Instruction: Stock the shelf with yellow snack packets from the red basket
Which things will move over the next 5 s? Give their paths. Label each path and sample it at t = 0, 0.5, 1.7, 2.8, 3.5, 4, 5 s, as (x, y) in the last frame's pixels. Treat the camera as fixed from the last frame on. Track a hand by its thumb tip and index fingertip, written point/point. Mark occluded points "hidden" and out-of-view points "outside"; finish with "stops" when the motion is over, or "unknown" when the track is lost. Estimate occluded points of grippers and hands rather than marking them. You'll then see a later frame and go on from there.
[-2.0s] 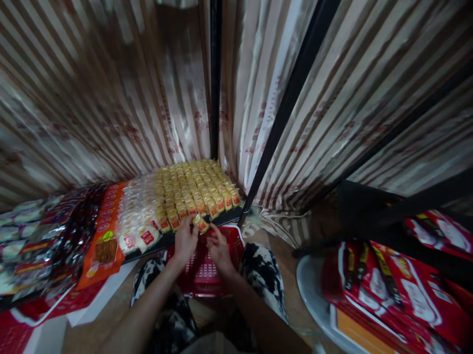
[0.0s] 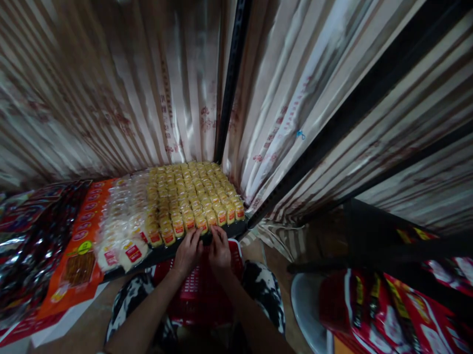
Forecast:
left hand: (199, 241)/(202, 229) (200, 243)/(203, 230) (200, 245)/(205, 232) (162, 256)/(162, 243) (165, 241)/(166, 237) (162, 243)/(164, 244) (161, 245)/(163, 244)
right hand: (214, 244)/(210, 225) (219, 241)/(219, 223) (225, 237)/(225, 218) (188, 249)/(182, 232) (189, 252)/(182, 232) (186, 255)/(178, 237) (179, 255)/(172, 237)

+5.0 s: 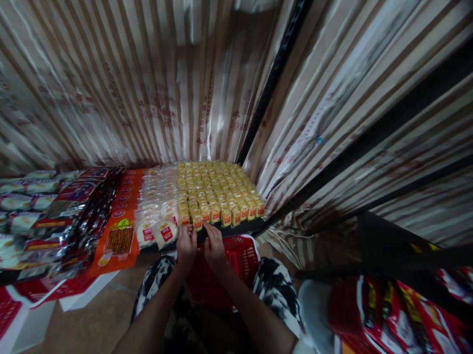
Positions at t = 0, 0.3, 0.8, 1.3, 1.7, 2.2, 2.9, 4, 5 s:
left hand: (193, 230)/(193, 229) (201, 235)/(203, 234) (213, 235)/(216, 232) (197, 233)/(197, 228) (195, 229)/(195, 229) (190, 235)/(190, 228) (187, 224)/(184, 218) (197, 226)/(185, 217) (191, 229)/(188, 218)
right hand: (208, 240)/(203, 223) (226, 236)/(222, 222) (225, 239)/(221, 223) (207, 239)/(200, 224) (207, 238)/(200, 223) (206, 241)/(198, 224) (206, 239)/(198, 224) (209, 234)/(206, 218) (194, 226)/(187, 215)

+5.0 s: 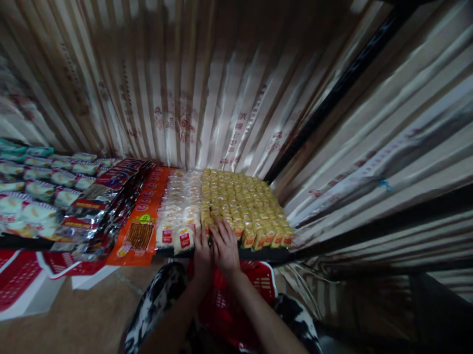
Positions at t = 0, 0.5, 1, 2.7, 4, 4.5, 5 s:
red plastic basket: (233, 297) (233, 297) (233, 297) (209, 289) stops
left hand: (209, 242)/(208, 229) (209, 244)/(207, 231) (218, 259)/(217, 243) (184, 301)/(193, 298) unknown
right hand: (215, 241)/(209, 227) (221, 252)/(216, 235) (257, 273)/(257, 254) (254, 297)/(255, 278) (175, 248)/(170, 235) (188, 243)/(183, 228) (181, 246)/(184, 229)

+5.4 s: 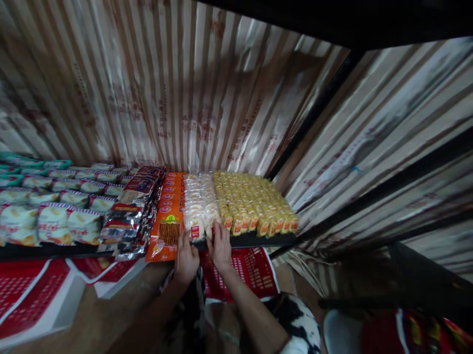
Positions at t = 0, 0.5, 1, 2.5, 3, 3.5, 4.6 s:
right hand: (211, 236)/(214, 220) (209, 233)/(216, 217) (210, 231)/(216, 214) (202, 233)/(198, 224) (204, 233)/(201, 223) (205, 234)/(201, 224) (231, 237)/(230, 228)

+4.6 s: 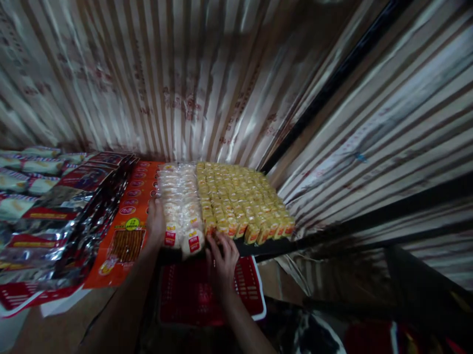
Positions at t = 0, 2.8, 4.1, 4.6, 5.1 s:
row of white snack packets: (180, 207) (179, 203) (181, 199) stops
right hand: (208, 249)/(207, 237) (183, 248)/(185, 231) (174, 237)/(169, 221) stops

